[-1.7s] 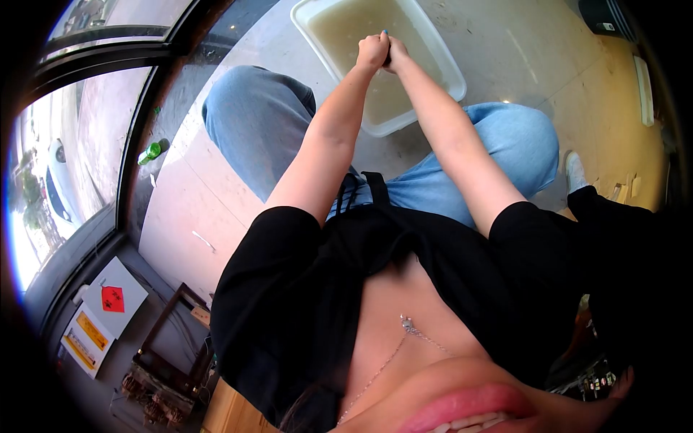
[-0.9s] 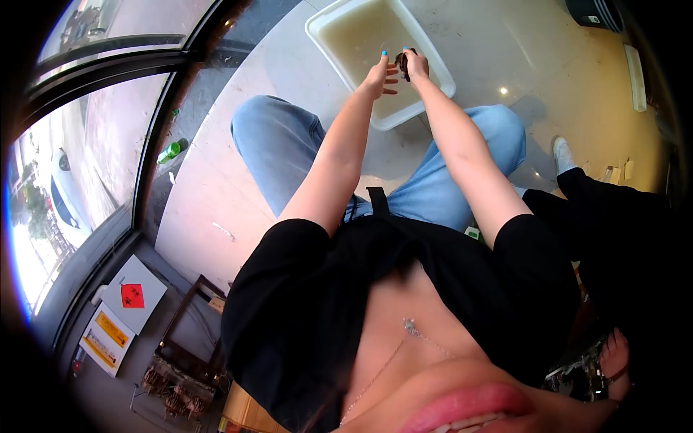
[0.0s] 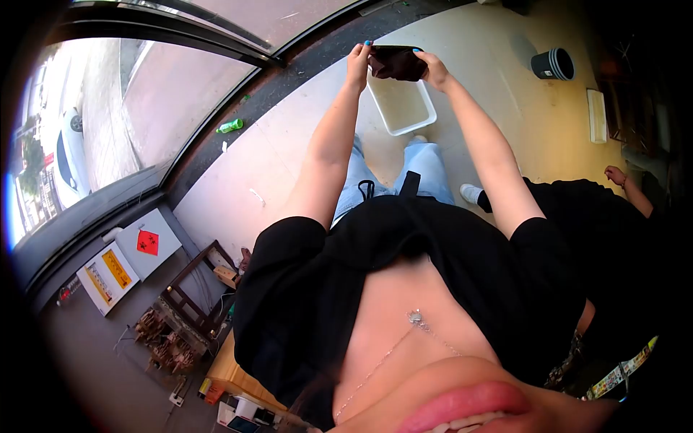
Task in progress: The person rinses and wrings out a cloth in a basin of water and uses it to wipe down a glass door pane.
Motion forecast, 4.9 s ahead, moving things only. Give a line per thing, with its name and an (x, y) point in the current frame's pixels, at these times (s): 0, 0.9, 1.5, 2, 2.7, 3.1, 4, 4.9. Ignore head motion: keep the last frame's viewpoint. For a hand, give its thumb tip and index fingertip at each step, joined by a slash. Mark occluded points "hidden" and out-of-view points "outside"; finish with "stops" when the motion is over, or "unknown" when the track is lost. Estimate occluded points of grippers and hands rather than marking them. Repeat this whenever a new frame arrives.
dark brown cloth: (396, 63) (313, 132) (218, 202) (179, 201) (139, 174) (129, 193) (125, 183) (150, 160)
left hand: (368, 42)/(374, 49) (288, 138)/(288, 133) (220, 210)/(217, 208) (169, 212)/(173, 210) (135, 185)/(139, 181) (127, 199)/(129, 194) (123, 185)/(123, 182) (140, 175)/(132, 174)
right hand: (417, 52)/(405, 55) (324, 108)/(311, 100) (218, 192)/(209, 192) (165, 185)/(171, 182) (138, 170)/(138, 167) (122, 190)/(124, 184) (123, 181)/(123, 176) (149, 161)/(150, 156)

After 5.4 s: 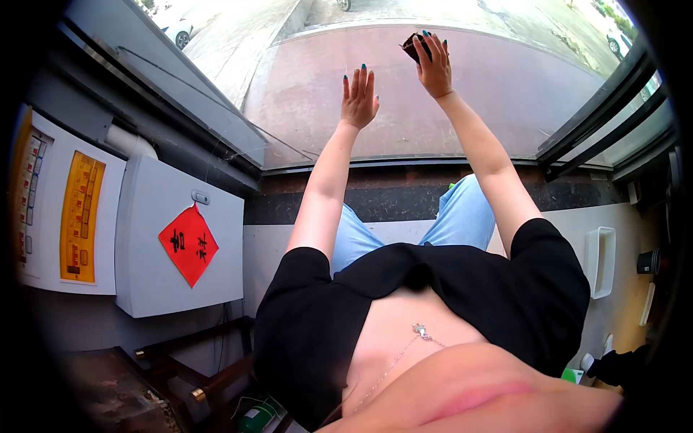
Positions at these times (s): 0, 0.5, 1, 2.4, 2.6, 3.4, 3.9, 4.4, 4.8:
dark brown cloth: (418, 48) (405, 98) (406, 92) (396, 58) (390, 50) (340, 34) (345, 111) (314, 61) (338, 114)
left hand: (375, 99)/(370, 74) (371, 88)/(364, 67) (371, 88)/(364, 68) (370, 89)/(364, 68) (368, 91)/(345, 70) (351, 99)/(326, 75) (322, 101)/(316, 77) (331, 111)/(315, 89) (335, 127)/(324, 115)
right hand: (420, 58)/(416, 40) (406, 105)/(391, 98) (404, 103)/(388, 97) (406, 65)/(395, 54) (396, 63)/(386, 50) (357, 40)/(337, 27) (357, 111)/(337, 112) (334, 62)/(311, 52) (350, 118)/(329, 114)

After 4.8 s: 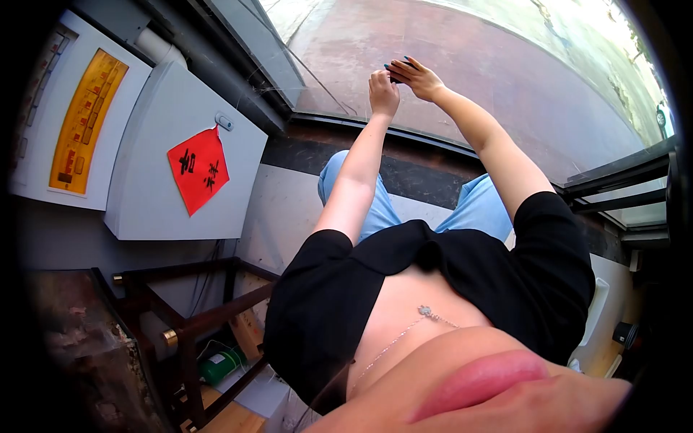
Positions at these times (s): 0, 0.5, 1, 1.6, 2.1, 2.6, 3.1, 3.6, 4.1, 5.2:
dark brown cloth: (398, 74) (402, 70) (388, 44) (415, 31) (436, 104) (397, 36) (392, 48) (397, 73) (348, 33) (337, 77)
left hand: (392, 85)/(385, 70) (427, 83)/(401, 63) (400, 74)/(401, 49) (411, 52)/(428, 44) (418, 106)/(436, 110) (403, 60)/(412, 43) (393, 69)/(404, 56) (404, 100)/(409, 79) (380, 48)/(356, 30) (339, 61)/(327, 71)
right hand: (410, 81)/(390, 71) (439, 76)/(425, 56) (460, 74)/(446, 56) (458, 73)/(447, 55) unknown

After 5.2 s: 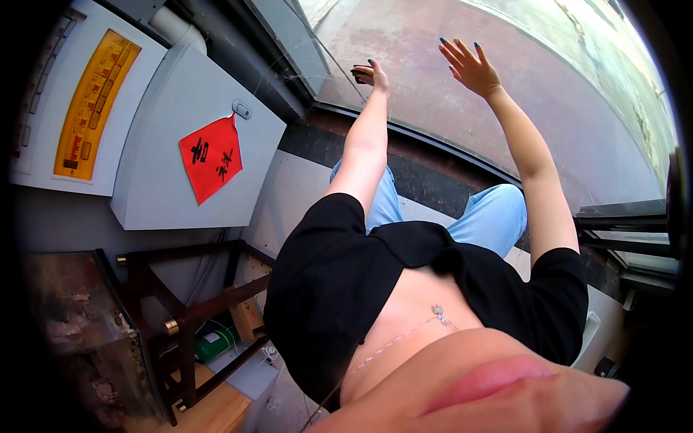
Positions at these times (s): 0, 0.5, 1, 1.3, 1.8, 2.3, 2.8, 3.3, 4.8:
dark brown cloth: (365, 75) (371, 41) (357, 22) (353, 78) (350, 74) (347, 70) (308, 29) (309, 58) (326, 59)
left hand: (369, 59)/(355, 66) (383, 46)/(367, 30) (389, 28)/(360, 14) (346, 62)/(343, 75) (355, 4)/outside (332, 60)/(336, 73) (320, 17)/(303, 20) (310, 46)/(300, 56) (320, 44)/(319, 48)

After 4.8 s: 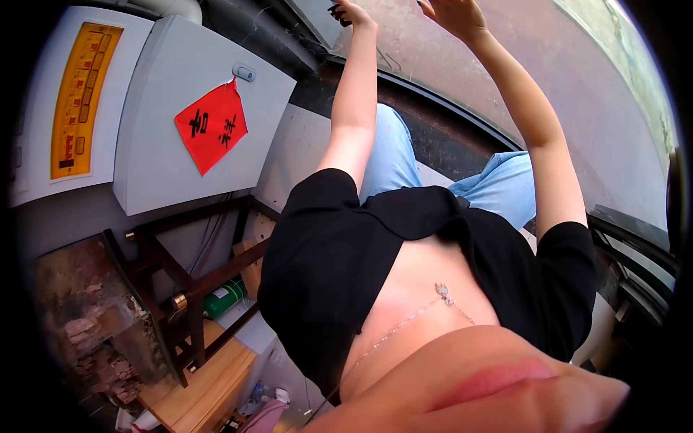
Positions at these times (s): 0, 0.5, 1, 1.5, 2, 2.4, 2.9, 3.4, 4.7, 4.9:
dark brown cloth: (340, 14) (378, 49) (300, 6) (385, 52) (313, 13) (403, 59) (415, 60) (403, 58) (466, 84) (467, 85)
left hand: outside/(332, 1) (361, 31)/(371, 39) outside/(295, 1) (368, 33)/(381, 43) (307, 4)/(316, 6) (395, 42)/(404, 53) (390, 44)/(408, 48) (383, 37)/(398, 46) (434, 57)/(451, 72) (438, 56)/(453, 68)

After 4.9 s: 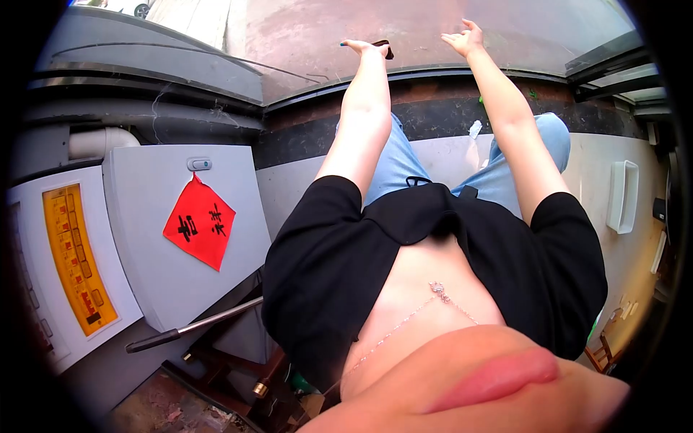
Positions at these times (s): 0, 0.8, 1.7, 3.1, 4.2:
dark brown cloth: (383, 49) (361, 50) (400, 41) (521, 36) (529, 54)
left hand: (341, 43)/(362, 45) (345, 45)/(350, 45) (394, 38)/(388, 38) (444, 35)/(436, 41) (479, 48)/(460, 50)
right hand: (461, 23)/(463, 33) (435, 58)/(429, 60) (437, 59)/(429, 59) (523, 35)/(533, 41) (531, 54)/(538, 57)

